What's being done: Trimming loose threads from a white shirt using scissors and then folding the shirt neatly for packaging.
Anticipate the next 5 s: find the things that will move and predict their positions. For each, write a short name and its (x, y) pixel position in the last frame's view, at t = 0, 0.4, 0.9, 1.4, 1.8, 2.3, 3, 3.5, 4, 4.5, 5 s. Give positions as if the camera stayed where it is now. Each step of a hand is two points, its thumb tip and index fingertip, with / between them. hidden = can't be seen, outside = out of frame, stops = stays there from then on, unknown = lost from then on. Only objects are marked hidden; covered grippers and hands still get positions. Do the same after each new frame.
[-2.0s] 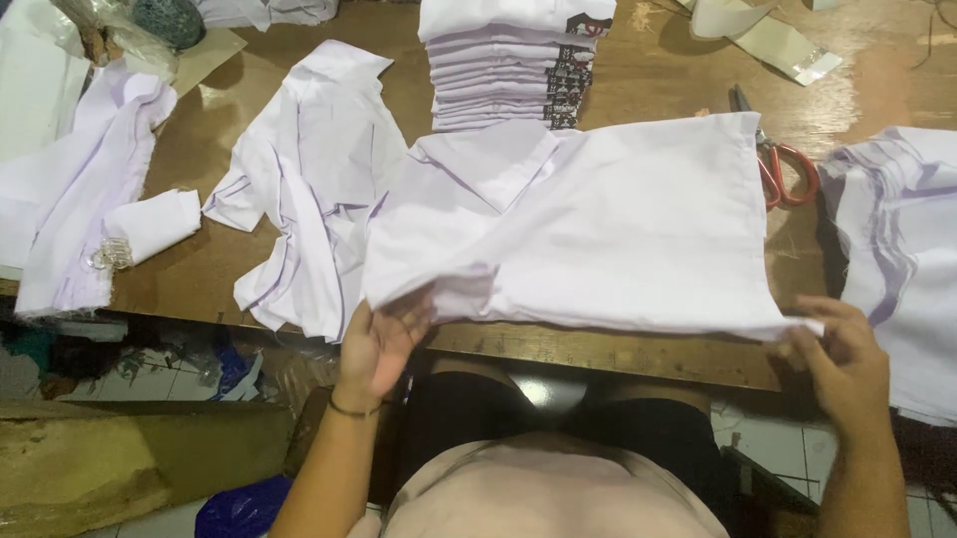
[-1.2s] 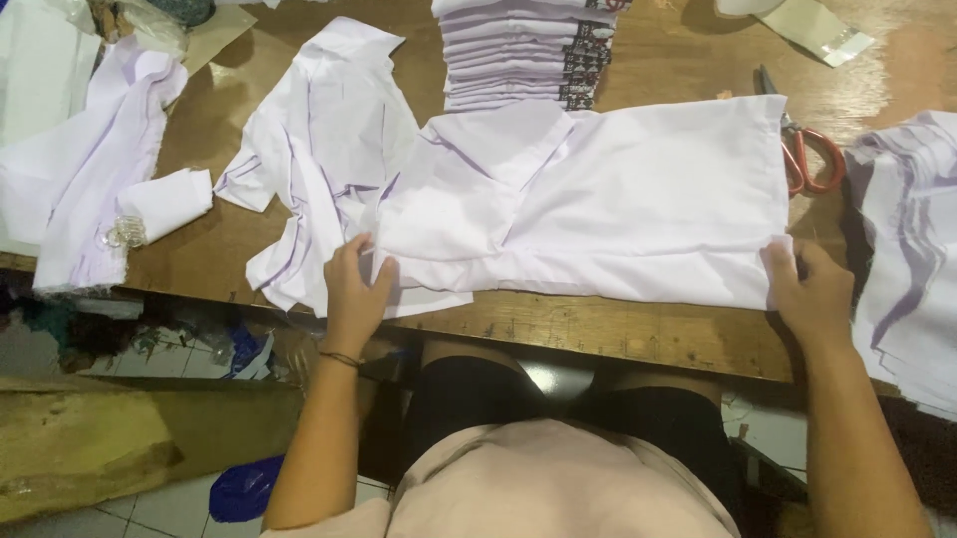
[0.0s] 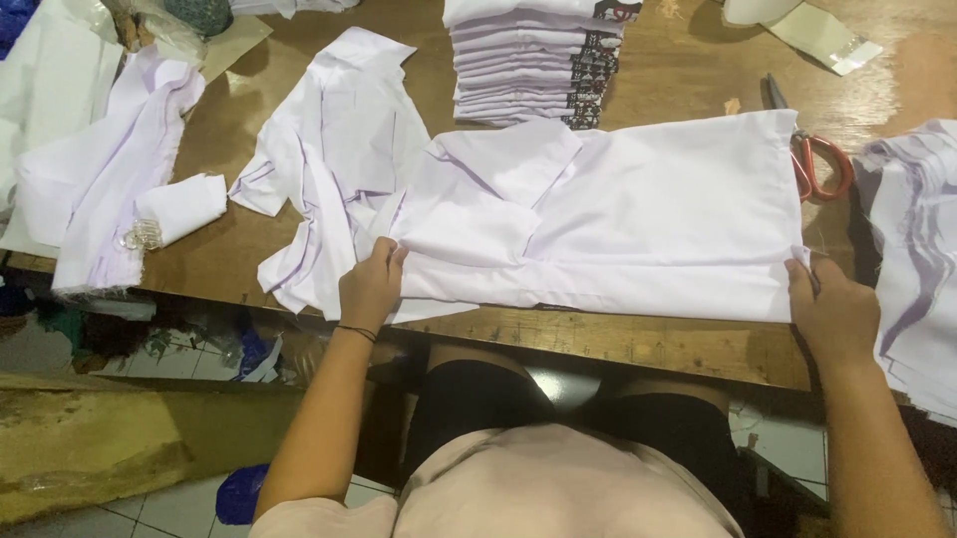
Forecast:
left hand: (401, 252)/(393, 258) (405, 258)/(396, 265) (405, 259)/(401, 253) (434, 197)/(436, 215) (470, 209)/(448, 183) (458, 170)/(479, 163) (454, 232)/(431, 200) (416, 249)/(398, 234) (398, 270)/(390, 260) stops
right hand: (795, 268)/(808, 271) (792, 273)/(816, 293) (793, 275)/(814, 287) (794, 275)/(814, 288) (794, 275)/(812, 287) (795, 272)/(814, 289) (798, 272)/(814, 291) (797, 272)/(811, 282) (793, 274)/(808, 282) (793, 274)/(817, 288) (791, 267)/(807, 266)

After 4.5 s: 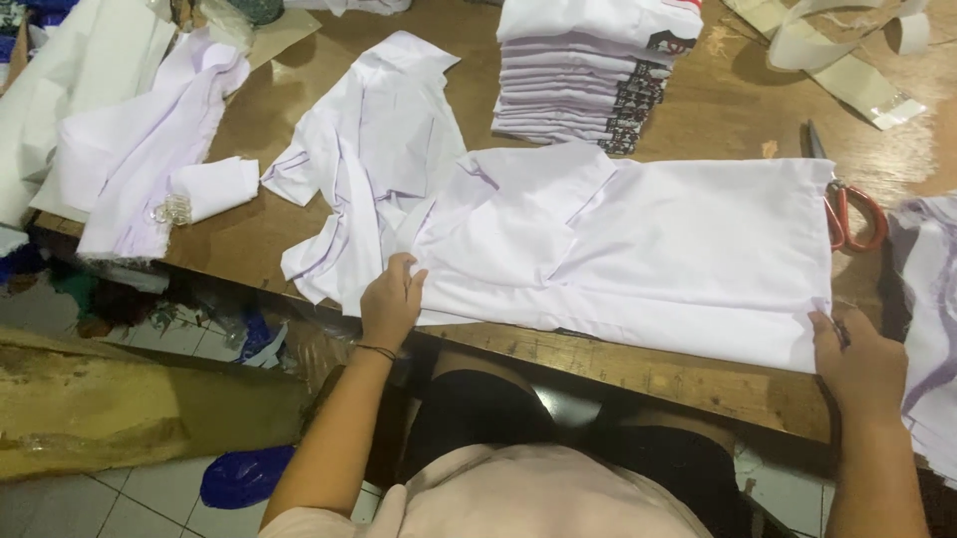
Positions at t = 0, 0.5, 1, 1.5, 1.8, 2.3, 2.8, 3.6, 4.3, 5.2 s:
left hand: (420, 272)/(413, 264) (423, 267)/(417, 262) (448, 242)/(439, 248) (490, 261)/(475, 227) (488, 259)/(474, 225) (489, 259)/(476, 227) (489, 261)/(479, 229) (493, 228)/(501, 188) (499, 215)/(504, 216) (510, 236)/(513, 208)
right hand: (817, 319)/(841, 336) (819, 312)/(834, 313) (821, 308)/(839, 309) (529, 239)/(528, 232) (498, 236)/(500, 229) (517, 224)/(518, 223) (884, 311)/(881, 320) (786, 316)/(791, 317) stops

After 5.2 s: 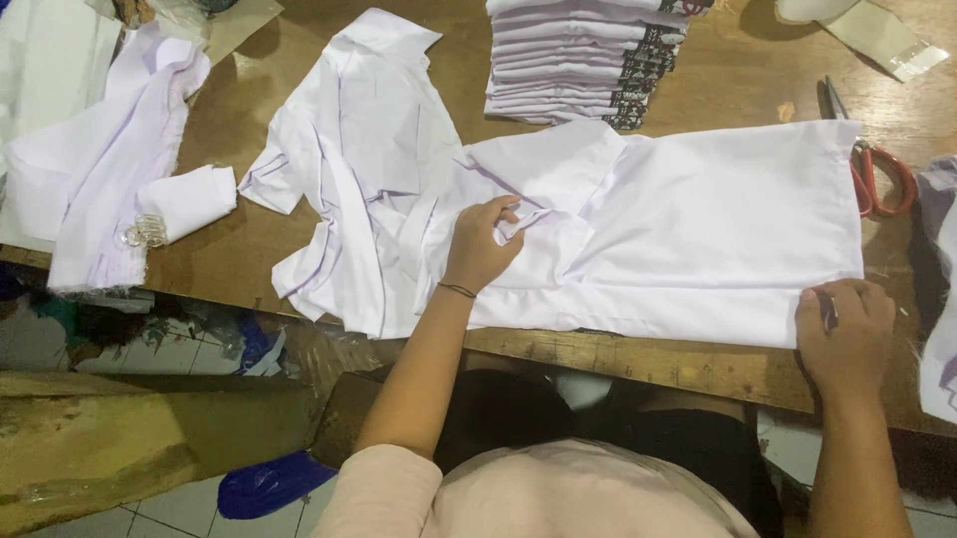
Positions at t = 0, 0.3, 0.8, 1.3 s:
left hand: (520, 233)/(520, 202) (521, 231)/(521, 206) (501, 213)/(496, 200) (496, 243)/(497, 234)

